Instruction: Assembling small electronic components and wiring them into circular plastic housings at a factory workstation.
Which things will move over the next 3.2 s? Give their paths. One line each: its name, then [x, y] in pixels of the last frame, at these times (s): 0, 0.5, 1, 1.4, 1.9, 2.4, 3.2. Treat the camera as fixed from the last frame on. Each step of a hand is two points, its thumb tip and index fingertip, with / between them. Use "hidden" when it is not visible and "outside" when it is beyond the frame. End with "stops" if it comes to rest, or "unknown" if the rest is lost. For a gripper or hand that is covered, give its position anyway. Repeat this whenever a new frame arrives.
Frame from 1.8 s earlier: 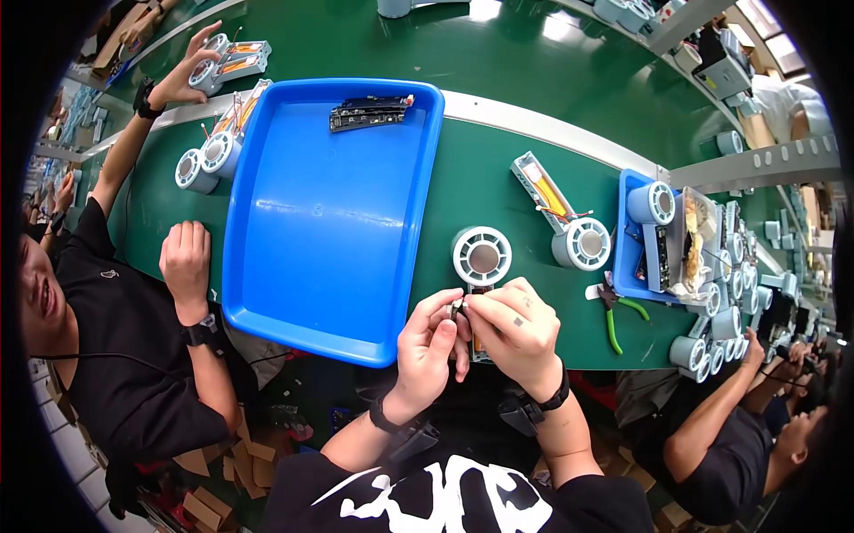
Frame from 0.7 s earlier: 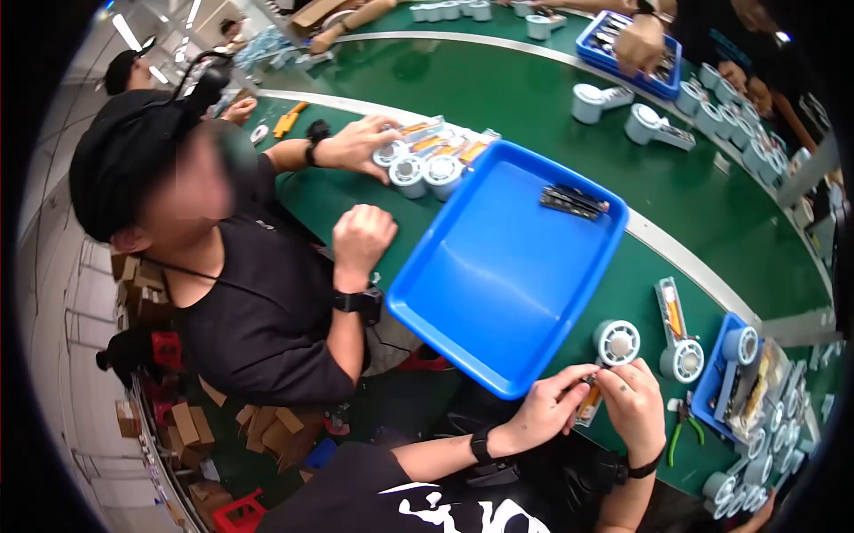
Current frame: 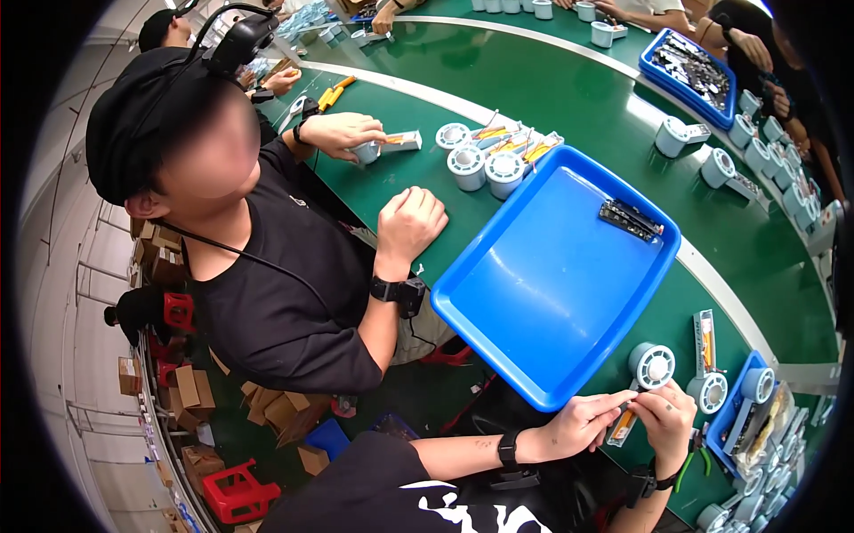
narrow black circuit board: [624, 405] [623, 403] [621, 408] [603, 434] [657, 414] [647, 423] [649, 436]
left hand: [614, 410]/[635, 390] [621, 407]/[637, 383] [613, 415]/[629, 389] [584, 437]/[607, 416] [597, 405]/[620, 401] [617, 407]/[635, 399] [638, 411]/[646, 407]
right hand: [629, 404]/[639, 398] [632, 398]/[640, 392] [632, 402]/[638, 396] [587, 447]/[631, 422] [648, 436]/[675, 393] [645, 437]/[665, 386] [649, 432]/[664, 404]

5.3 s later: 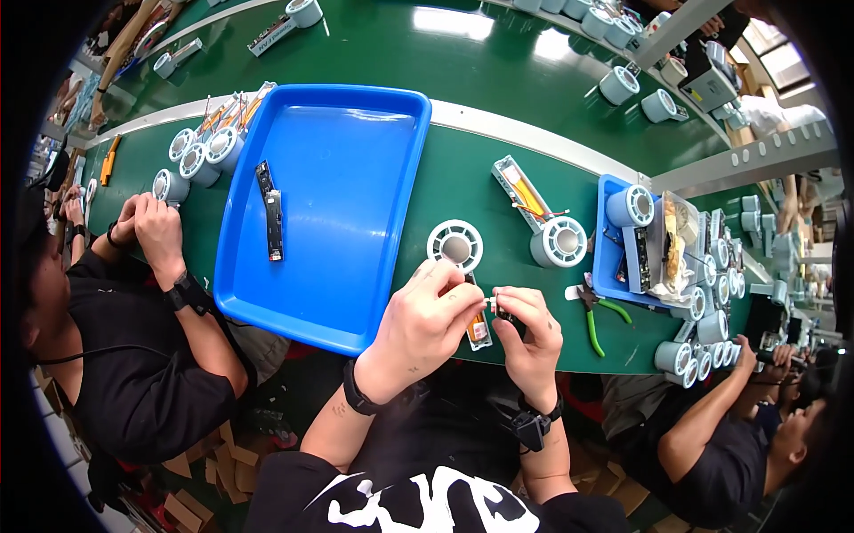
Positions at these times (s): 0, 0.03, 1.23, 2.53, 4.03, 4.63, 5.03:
narrow black circuit board: [504, 312] [505, 312] [492, 313] [495, 317] [513, 277] [505, 298] [491, 311]
left hand: [477, 303]/[472, 298] [477, 304]/[473, 300] [478, 316]/[477, 306] [477, 316]/[467, 313] [456, 318]/[446, 299] [463, 298]/[462, 294] [474, 307]/[472, 303]
right hand: [493, 318]/[497, 295] [493, 318]/[498, 295] [490, 326]/[486, 304] [496, 331]/[489, 312] [504, 301]/[511, 259] [494, 317]/[501, 283] [493, 324]/[492, 304]

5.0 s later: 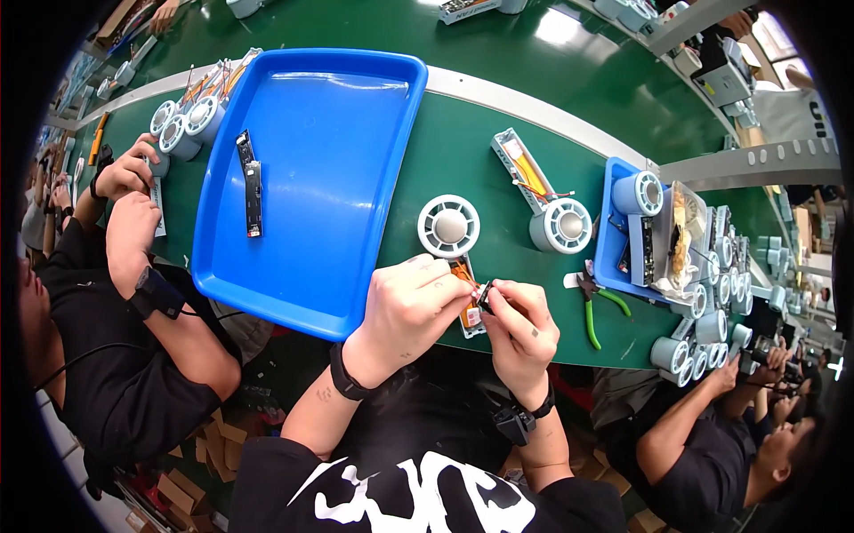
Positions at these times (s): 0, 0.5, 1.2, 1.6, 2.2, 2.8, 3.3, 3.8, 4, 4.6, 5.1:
narrow black circuit board: [484, 297] [490, 295] [485, 280] [482, 278] [479, 282] [474, 281] [468, 280] [465, 265] [470, 262] [487, 285] [479, 281]
left hand: [467, 292]/[465, 288] [470, 294]/[462, 290] [466, 279]/[453, 275] [463, 277]/[457, 269] [459, 279]/[452, 266] [456, 286]/[457, 271] [451, 285]/[447, 274] [454, 280]/[442, 252] [454, 275]/[448, 255] [439, 265]/[444, 255] [445, 271]/[451, 255]
right hand: [486, 310]/[486, 290] [486, 310]/[486, 284] [488, 297]/[475, 259] [486, 296]/[471, 260] [484, 300]/[466, 269] [479, 295]/[465, 264] [477, 296]/[460, 271] [475, 286]/[462, 259] [476, 280]/[467, 248] [470, 287]/[476, 257] [467, 282]/[475, 256]

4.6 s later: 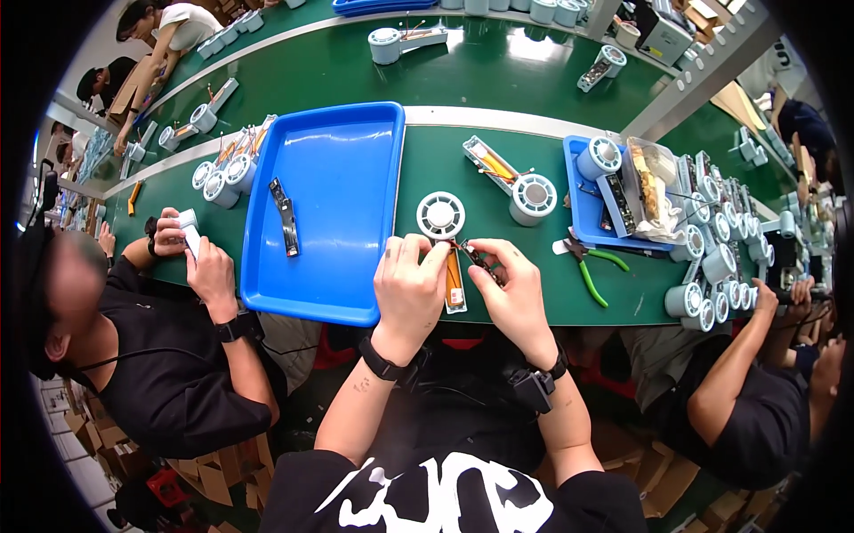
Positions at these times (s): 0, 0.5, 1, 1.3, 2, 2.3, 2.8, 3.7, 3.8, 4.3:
light blue handheld fan housing: [443, 227] [439, 227] [435, 229] [424, 233] [411, 229] [396, 226] [399, 234] [523, 40] [529, 38] [632, 60]
narrow black circuit board: [486, 265] [477, 261] [472, 254] [462, 265] [455, 276] hidden hidden hidden hidden hidden
left hand: [442, 255]/[443, 244] [448, 259]/[449, 244] [450, 259]/[452, 243] [442, 283]/[442, 255] [450, 293]/[452, 266] [446, 290]/[449, 265] [459, 286]/[459, 268] [471, 278]/[466, 255] stops
right hand: [472, 270]/[471, 243] [468, 264]/[469, 241] [468, 262]/[470, 239] [456, 263]/[458, 242] [462, 261]/[463, 247] [460, 256]/[461, 241] [469, 270]/[467, 243] [542, 72]/[541, 62] [546, 70]/[547, 59] [511, 93]/[519, 83]

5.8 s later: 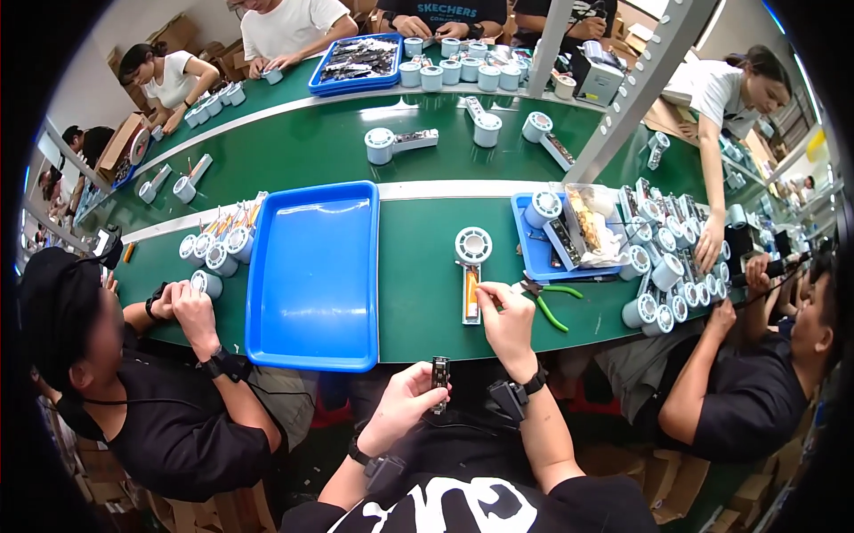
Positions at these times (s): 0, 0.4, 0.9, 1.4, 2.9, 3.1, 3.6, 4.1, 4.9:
narrow black circuit board: [439, 384] [421, 382] [418, 371] [409, 328] [429, 316] [436, 318] [439, 321] [442, 316] [468, 312]
left hand: [445, 393]/[445, 379] [430, 390]/[429, 378] [428, 375]/[428, 361] [409, 330]/[417, 315] [434, 327]/[432, 302] [438, 330]/[436, 306] [434, 329]/[441, 307] [437, 326]/[446, 303] [461, 310]/[461, 288]
right hand: [477, 293]/[480, 285] [482, 310]/[479, 296] [482, 311]/[483, 301] [472, 310]/[462, 302] [450, 316]/[448, 305] [449, 317]/[448, 306] [452, 317]/[453, 304] [452, 319]/[453, 308] [457, 336]/[470, 299]

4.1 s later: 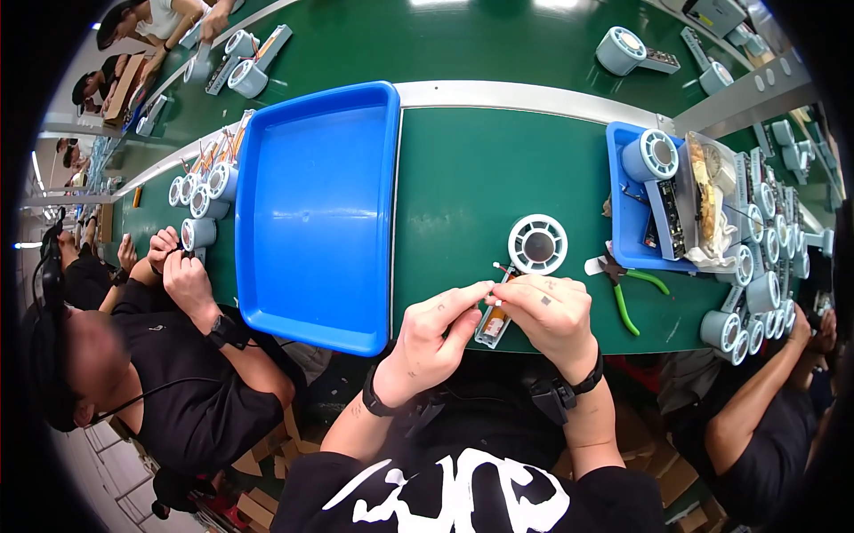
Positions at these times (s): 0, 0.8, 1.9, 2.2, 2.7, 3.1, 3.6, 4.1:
light blue handheld fan housing: [527, 260] [527, 260] [541, 277] [529, 261] stops
narrow black circuit board: [482, 300] [519, 302] [524, 331] [524, 329] [551, 331] [553, 323] [554, 312] [557, 315]
left hand: [473, 305]/[491, 278] [510, 291]/[515, 260] [529, 291]/[539, 285] [507, 284]/[518, 275] [521, 303]/[529, 291] [526, 305]/[529, 298] [522, 301]/[525, 297] [509, 299]/[509, 289]
right hand: [495, 301]/[499, 289] [497, 327]/[526, 291] [526, 344]/[547, 287] [526, 336]/[535, 274] [548, 320]/[553, 281] [544, 319]/[548, 286] [539, 322]/[551, 290] [552, 312]/[558, 278]

